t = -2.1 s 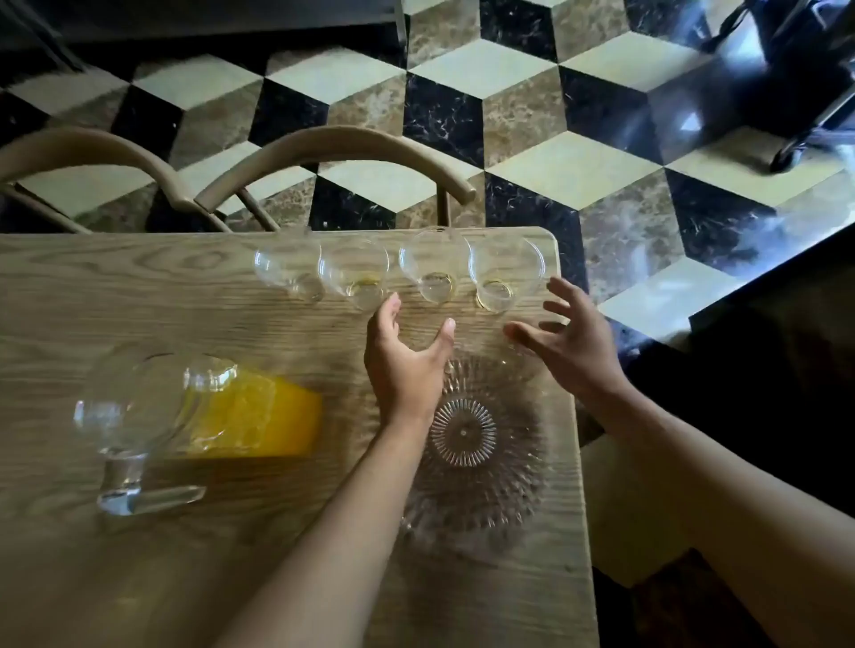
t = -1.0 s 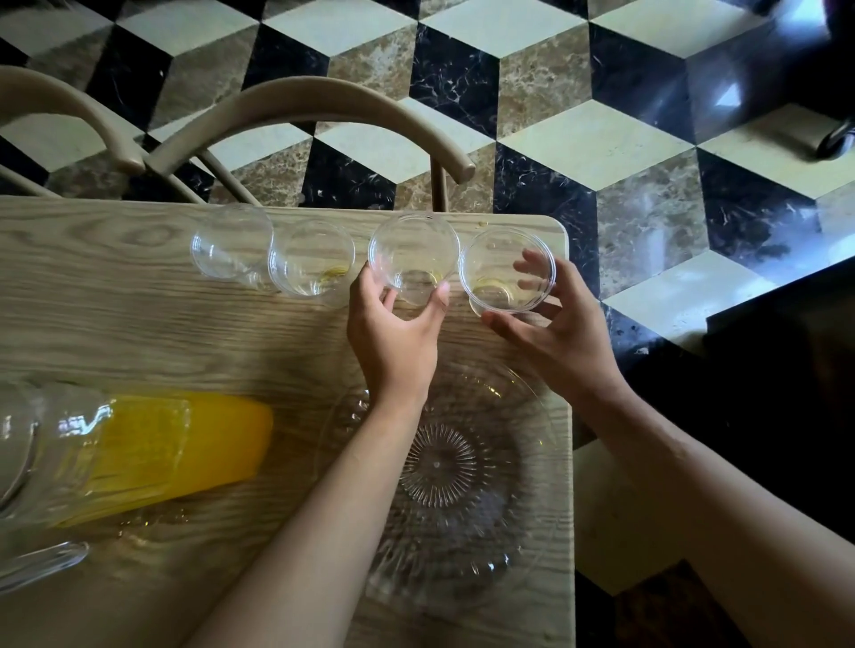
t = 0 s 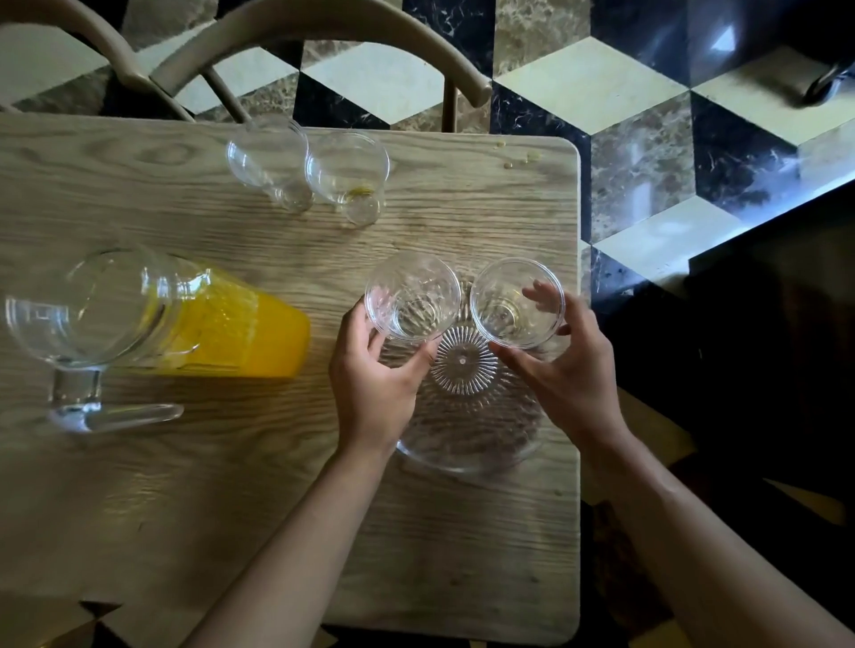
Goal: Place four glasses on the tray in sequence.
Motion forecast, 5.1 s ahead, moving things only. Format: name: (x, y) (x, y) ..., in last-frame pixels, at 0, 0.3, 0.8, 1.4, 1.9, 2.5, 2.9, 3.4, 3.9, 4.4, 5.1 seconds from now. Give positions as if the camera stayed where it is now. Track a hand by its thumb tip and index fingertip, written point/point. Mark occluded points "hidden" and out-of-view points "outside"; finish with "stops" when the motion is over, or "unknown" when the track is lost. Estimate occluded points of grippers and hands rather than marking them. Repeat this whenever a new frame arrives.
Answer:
clear plastic cup: (350, 176) (350, 176) (350, 176) (350, 176) (350, 176) (350, 176) (350, 176) (377, 189) (356, 179) (352, 99) (572, 265)
clear plastic cup: (272, 163) (272, 163) (272, 163) (272, 163) (272, 163) (272, 163) (272, 163) (272, 163) (272, 160) (158, 42) (251, 355)
left hand: (438, 338)/(377, 292) (440, 338)/(383, 290) (445, 349)/(381, 293) (430, 394)/(343, 315) (387, 401)/(219, 260) outside (217, 191)/(165, 116) (288, 222)/(262, 172) (291, 207)/(268, 157) (203, 119)/(165, 39) (355, 472)/(253, 249)
right hand: (490, 346)/(532, 289) (489, 348)/(529, 291) (486, 352)/(525, 294) (512, 390)/(596, 276) (475, 390)/(575, 171) (323, 195)/outside (359, 218)/(384, 99) (403, 238)/(380, 163) (362, 221)/(350, 146) (338, 149)/(369, 78) (557, 403)/(581, 200)

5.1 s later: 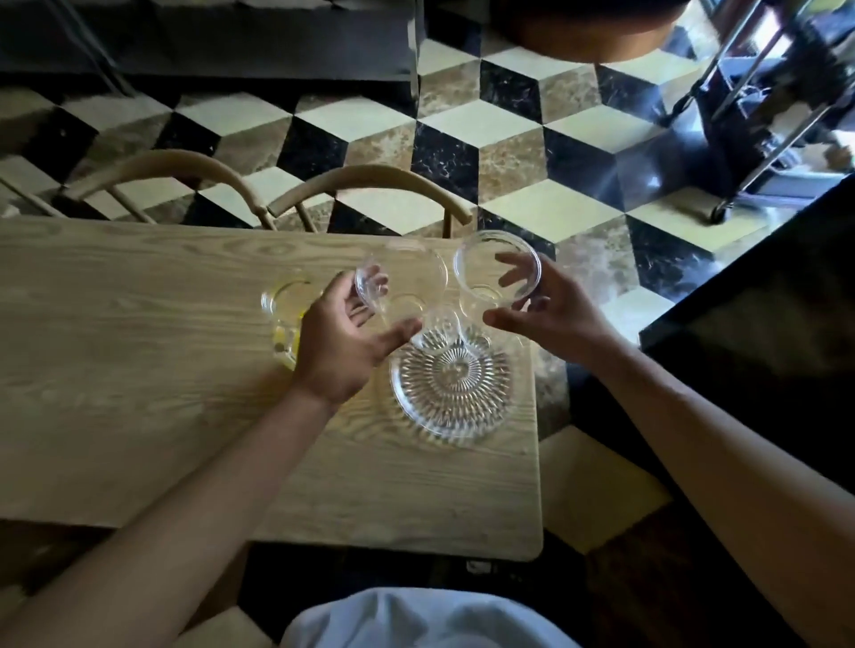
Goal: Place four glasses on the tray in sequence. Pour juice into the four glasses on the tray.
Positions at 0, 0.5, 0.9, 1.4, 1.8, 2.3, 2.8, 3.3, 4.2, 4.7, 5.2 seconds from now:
clear plastic cup: (493, 277) (500, 384) (489, 386) stops
clear plastic cup: (402, 283) (423, 377) stops
left hand: (424, 326)/(383, 270) (438, 410)/(403, 373) (444, 416)/(412, 379) (441, 415)/(411, 372) (440, 418)/(409, 371) (393, 417)/(389, 374) (395, 320)/(415, 320) (401, 320)/(423, 321) (387, 382)/(386, 355) (269, 433)/(261, 396) (291, 371)/(267, 324)
right hand: (487, 315)/(498, 258) (486, 420)/(504, 372) (478, 416)/(499, 373) (480, 420)/(500, 377) (478, 423)/(500, 380) (536, 404)/(534, 364) (530, 364)/(502, 324) (527, 362)/(501, 332) (528, 377)/(529, 353) (374, 377)/(371, 353) (308, 360)/(312, 352)

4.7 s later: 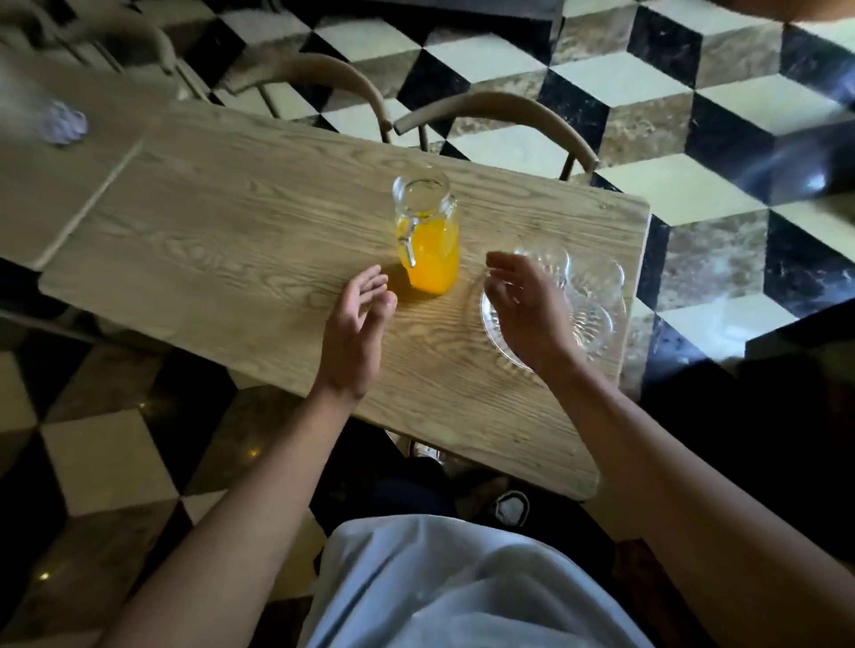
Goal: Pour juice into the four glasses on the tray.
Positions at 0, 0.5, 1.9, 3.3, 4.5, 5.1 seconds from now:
glass pitcher of orange juice: (427, 236) (427, 236) (433, 228) (662, 394) (649, 382) (660, 386)
left hand: (391, 294)/(382, 270) (403, 264)/(384, 224) (428, 284)/(425, 244) (676, 448)/(625, 405) (675, 431)/(631, 406) (688, 430)/(650, 423)
right hand: (486, 277)/(485, 256) (422, 255)/(425, 251) (434, 249)/(420, 263) (706, 373)/(714, 404) (658, 326)/(659, 359) (657, 313)/(656, 350)

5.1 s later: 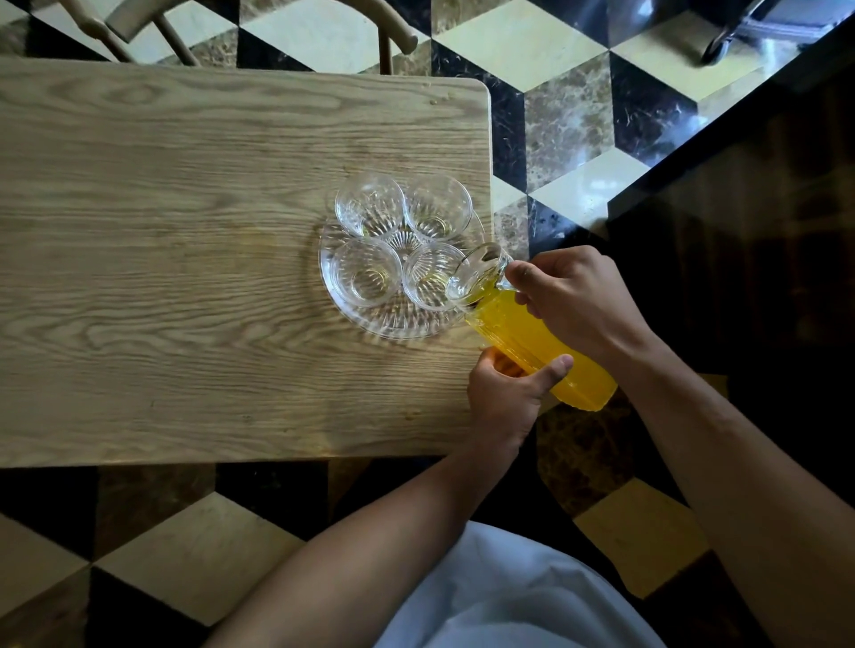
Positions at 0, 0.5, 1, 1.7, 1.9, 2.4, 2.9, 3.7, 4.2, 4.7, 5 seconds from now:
glass pitcher of orange juice: (532, 334) (538, 337) (537, 334) (536, 330) (538, 329) (544, 333) (547, 334) (542, 302) (556, 255) (551, 231) (551, 227)
left hand: (568, 365)/(533, 359) (573, 362)/(541, 352) (573, 361)/(542, 354) (571, 359)/(546, 358) (574, 356)/(547, 356) (583, 358)/(557, 356) (586, 358)/(559, 361) (580, 322)/(540, 326) (594, 272)/(551, 285) (593, 241)/(562, 256) (592, 238)/(568, 257)
right hand: (509, 258)/(517, 301) (499, 252)/(520, 292) (494, 245)/(516, 286) (485, 241)/(510, 279) (487, 237)/(512, 275) (490, 238)/(514, 276) (490, 236)/(517, 279) (513, 211)/(526, 256) (523, 171)/(542, 210) (500, 152)/(522, 189) (493, 146)/(519, 177)

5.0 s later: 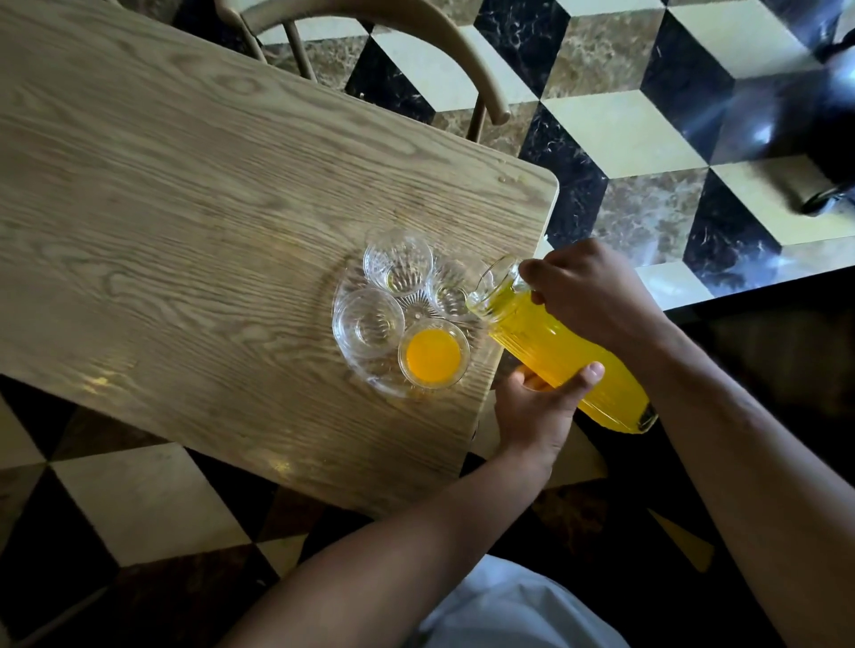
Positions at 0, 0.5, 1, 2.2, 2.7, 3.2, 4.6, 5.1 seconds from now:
glass pitcher of orange juice: (560, 350) (558, 347) (557, 345) (551, 344) (552, 347) (549, 347) (504, 302) (499, 303)
right hand: (527, 259)/(543, 294) (520, 257)/(540, 292) (519, 253)/(538, 283) (517, 254)/(528, 282) (515, 251)/(526, 282) (515, 251)/(524, 287) (455, 204)/(468, 243) (445, 211)/(462, 247)

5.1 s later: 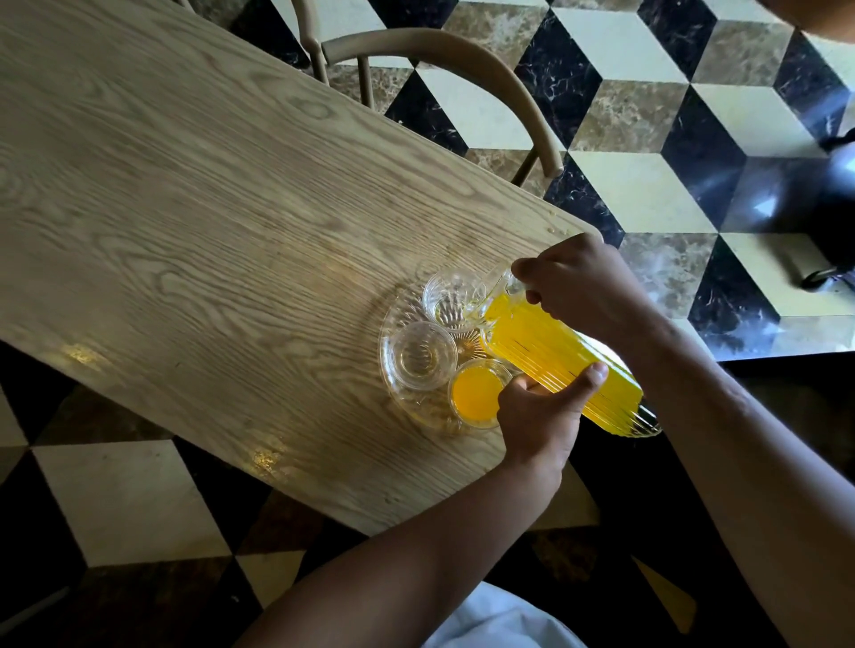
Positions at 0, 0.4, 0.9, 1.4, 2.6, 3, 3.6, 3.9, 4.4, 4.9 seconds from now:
glass pitcher of orange juice: (561, 357) (556, 355) (546, 352) (550, 354) (552, 364) (553, 363) (560, 352) (553, 373) (525, 409) (510, 422)
left hand: (604, 368)/(555, 397) (613, 356)/(550, 392) (606, 352)/(546, 394) (607, 355)/(553, 396) (614, 363)/(553, 402) (612, 359)/(553, 400) (605, 362)/(540, 396) (598, 386)/(534, 418) (570, 419)/(508, 445) (549, 433)/(498, 460)
right hand: (523, 265)/(538, 302) (518, 260)/(526, 290) (507, 261)/(520, 291) (509, 263)/(526, 293) (512, 267)/(521, 297) (513, 263)/(526, 291) (530, 249)/(541, 287) (526, 268)/(535, 304) (496, 303)/(502, 349) (475, 319)/(484, 359)

